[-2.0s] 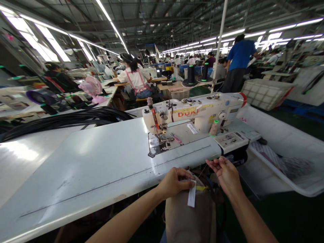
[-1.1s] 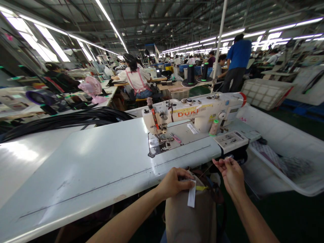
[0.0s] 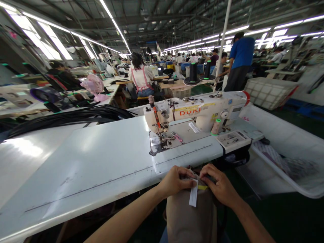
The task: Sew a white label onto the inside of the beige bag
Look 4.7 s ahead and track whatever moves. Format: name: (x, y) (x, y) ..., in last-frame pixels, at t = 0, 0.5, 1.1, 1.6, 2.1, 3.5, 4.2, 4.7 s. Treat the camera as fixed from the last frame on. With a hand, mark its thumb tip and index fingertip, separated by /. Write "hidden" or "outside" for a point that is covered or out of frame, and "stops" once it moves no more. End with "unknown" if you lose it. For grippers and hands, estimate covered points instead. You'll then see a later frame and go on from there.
needle with beige thread: (199, 178) (199, 177) (198, 178) (198, 179) (198, 179) (197, 177) (200, 170) (194, 184)
right hand: (203, 177)/(202, 180) (201, 176)/(201, 181) (201, 177)/(201, 181) (199, 178)/(200, 181) (199, 178)/(200, 182) (197, 178)/(199, 182) (203, 175)/(199, 168) (201, 190)/(195, 188)

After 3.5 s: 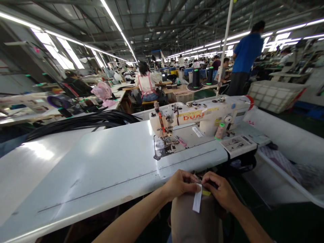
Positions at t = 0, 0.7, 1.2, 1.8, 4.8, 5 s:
needle with beige thread: (201, 182) (204, 175) (199, 189) (199, 189) hidden (216, 195)
right hand: (202, 183)/(203, 187) (208, 180)/(203, 173) (206, 195)/(199, 193) (207, 199)/(201, 197) unknown

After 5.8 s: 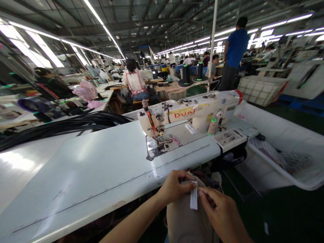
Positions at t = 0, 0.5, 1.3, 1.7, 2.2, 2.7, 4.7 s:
needle with beige thread: (199, 189) (199, 189) (199, 188) (199, 188) (199, 188) (199, 188) (206, 164)
left hand: (196, 185)/(196, 183) (196, 186)/(197, 184) (196, 186)/(197, 183) (196, 185)/(196, 183) (193, 187)/(196, 182) (195, 190)/(197, 191) (196, 188)/(197, 185)
right hand: (202, 193)/(197, 191) (202, 192)/(196, 191) (201, 192)/(196, 192) (201, 192)/(197, 192) (201, 192)/(197, 193) (201, 191)/(196, 193) (204, 163)/(206, 166)

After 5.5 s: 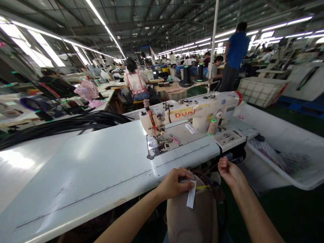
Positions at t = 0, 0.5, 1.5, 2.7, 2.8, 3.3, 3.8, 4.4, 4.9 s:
needle with beige thread: (219, 163) (220, 162) (200, 180) (199, 181) (198, 181) (198, 184) (198, 187) (201, 186) (224, 162)
right hand: (221, 160)/(227, 160) (223, 157)/(228, 160) (206, 184)/(202, 182) (206, 184)/(201, 183) (206, 185)/(201, 183) (210, 185)/(201, 184) (207, 187)/(201, 188) (209, 185)/(202, 186) (227, 160)/(228, 159)

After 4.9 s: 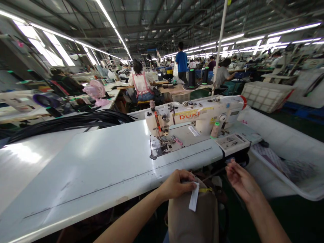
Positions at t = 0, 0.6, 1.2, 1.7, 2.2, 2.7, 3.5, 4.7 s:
needle with beige thread: (227, 166) (210, 174) (200, 181) (200, 182) (200, 182) (200, 183) (201, 183) (201, 175)
right hand: (230, 164)/(232, 163) (217, 168)/(216, 166) (204, 180)/(202, 184) (202, 182)/(202, 186) (202, 183)/(201, 186) (201, 184)/(200, 188) (202, 185)/(200, 187) (204, 183)/(201, 179)

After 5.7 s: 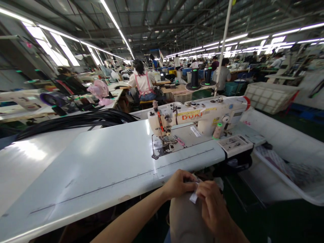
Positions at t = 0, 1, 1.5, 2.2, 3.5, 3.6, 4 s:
needle with beige thread: (197, 185) (221, 197) (200, 185) (199, 186) (197, 185) (198, 185) (198, 188)
right hand: (202, 191)/(196, 191) (234, 188)/(229, 190) (203, 189)/(201, 191) (202, 190)/(200, 191) (200, 187)/(198, 189) (201, 190)/(198, 186) (201, 188)/(202, 189)

